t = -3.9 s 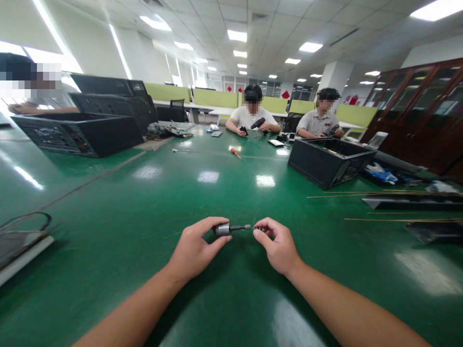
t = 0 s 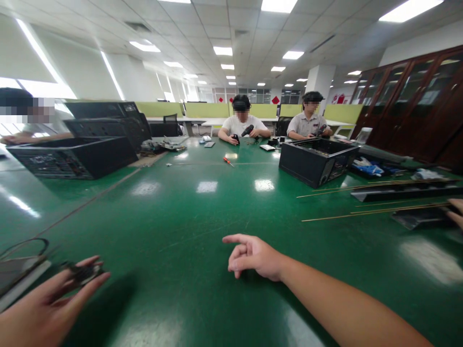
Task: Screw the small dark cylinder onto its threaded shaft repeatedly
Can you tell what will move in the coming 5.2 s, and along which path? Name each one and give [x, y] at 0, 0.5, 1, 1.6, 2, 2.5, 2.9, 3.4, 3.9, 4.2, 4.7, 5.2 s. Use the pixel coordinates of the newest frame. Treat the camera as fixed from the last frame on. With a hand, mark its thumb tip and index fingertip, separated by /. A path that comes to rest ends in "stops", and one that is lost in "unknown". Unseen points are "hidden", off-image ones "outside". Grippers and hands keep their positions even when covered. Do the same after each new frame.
small dark coil spring: hidden [238, 236] [243, 245] [243, 244] [243, 244] [243, 243] [243, 242] [244, 240] [246, 237] [247, 236] [249, 234] [251, 233]
right hand: [230, 271]/[222, 244] [248, 248]/[244, 225] [244, 251]/[237, 238] [238, 249]/[237, 245] [238, 249]/[237, 246] [239, 247]/[239, 246] [241, 247]/[240, 245] [241, 245]/[240, 244] [242, 241]/[242, 242] [243, 239]/[243, 241] [245, 238]/[244, 238] [245, 237]/[245, 237]

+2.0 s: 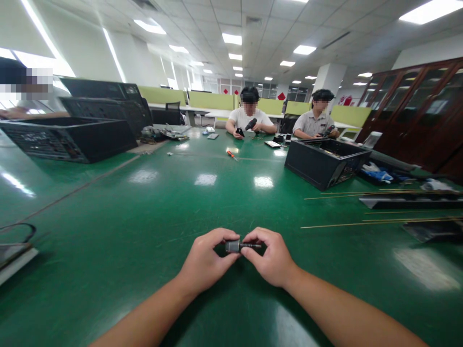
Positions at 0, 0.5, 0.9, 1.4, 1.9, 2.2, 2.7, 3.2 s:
metal cylinder with dark shaft: [234, 247] [233, 246] [233, 244] [231, 243] [230, 241] [229, 240] [227, 238] [224, 236]
small dark coil spring: [249, 246] [249, 245] [249, 243] [250, 241] [252, 238] [254, 237] [256, 236] [258, 234]
left hand: [237, 250]/[238, 240] [237, 250]/[238, 239] [235, 248]/[236, 238] [234, 247]/[235, 237] [232, 246]/[233, 234] [231, 243]/[231, 233] [229, 241]/[230, 232] [227, 238]/[227, 228]
right hand: [244, 250]/[243, 248] [245, 249]/[244, 247] [246, 248]/[245, 246] [247, 246]/[246, 245] [249, 242]/[248, 243] [250, 240]/[249, 242] [251, 239]/[250, 239] [252, 238]/[251, 238]

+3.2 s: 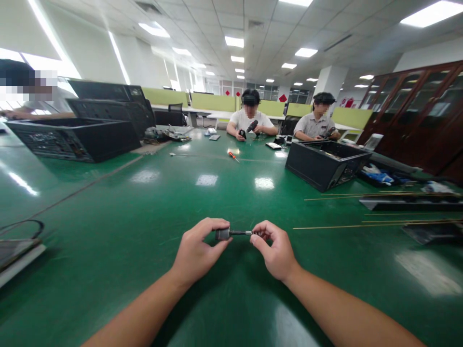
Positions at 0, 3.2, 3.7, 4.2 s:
metal cylinder with dark shaft: hidden [31, 331] [117, 272] [161, 242]
right hand: [252, 237]/[252, 237] [233, 294]/[219, 276] [234, 294]/[220, 277] [238, 264]/[234, 240]

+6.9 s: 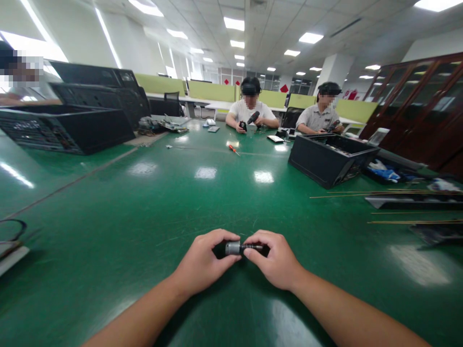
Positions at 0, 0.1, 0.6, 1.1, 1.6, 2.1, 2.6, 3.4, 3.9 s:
metal cylinder with dark shaft: [234, 248] [235, 248] [234, 247] [232, 247] [231, 245] [230, 242] [229, 241] stops
small dark coil spring: [250, 247] [250, 247] [252, 246] [252, 245] [253, 242] [253, 240] [254, 238] stops
left hand: [236, 256]/[240, 242] [236, 255]/[240, 242] [235, 253]/[239, 241] [234, 253]/[237, 241] [234, 250]/[236, 238] [232, 248]/[234, 236] [230, 247]/[233, 235] stops
right hand: [247, 251]/[243, 249] [247, 252]/[244, 251] [248, 251]/[244, 250] [248, 249]/[244, 249] [248, 247]/[245, 246] [249, 245]/[246, 244] [250, 242]/[247, 243] [251, 239]/[249, 241] [251, 238]/[249, 240]

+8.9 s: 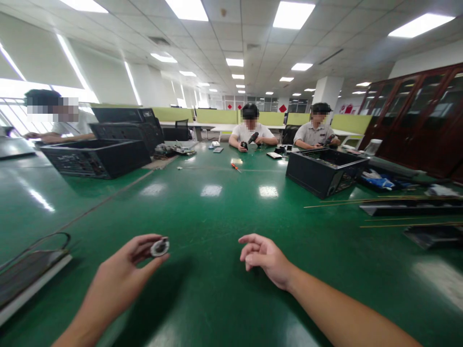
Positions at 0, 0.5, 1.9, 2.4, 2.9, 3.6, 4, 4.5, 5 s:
metal cylinder with dark shaft: [160, 248] [238, 244] [239, 244] [239, 244] [239, 244] [237, 242] [236, 240] stops
small dark coil spring: hidden [249, 243] [252, 244] [253, 245] [254, 244] [255, 242] [256, 241] [258, 239] [260, 239]
left hand: [182, 249]/[176, 237] [240, 250]/[243, 236] [241, 252]/[243, 240] [241, 251]/[243, 239] [240, 250]/[242, 238] [239, 248]/[240, 236] [238, 247]/[239, 234] stops
right hand: [245, 261]/[240, 244] [256, 257]/[249, 234] [247, 248]/[245, 248] [248, 248]/[246, 247] [249, 247]/[247, 247] [250, 245]/[248, 245] [251, 243]/[249, 244] [252, 240]/[251, 241] [253, 239]/[253, 241]

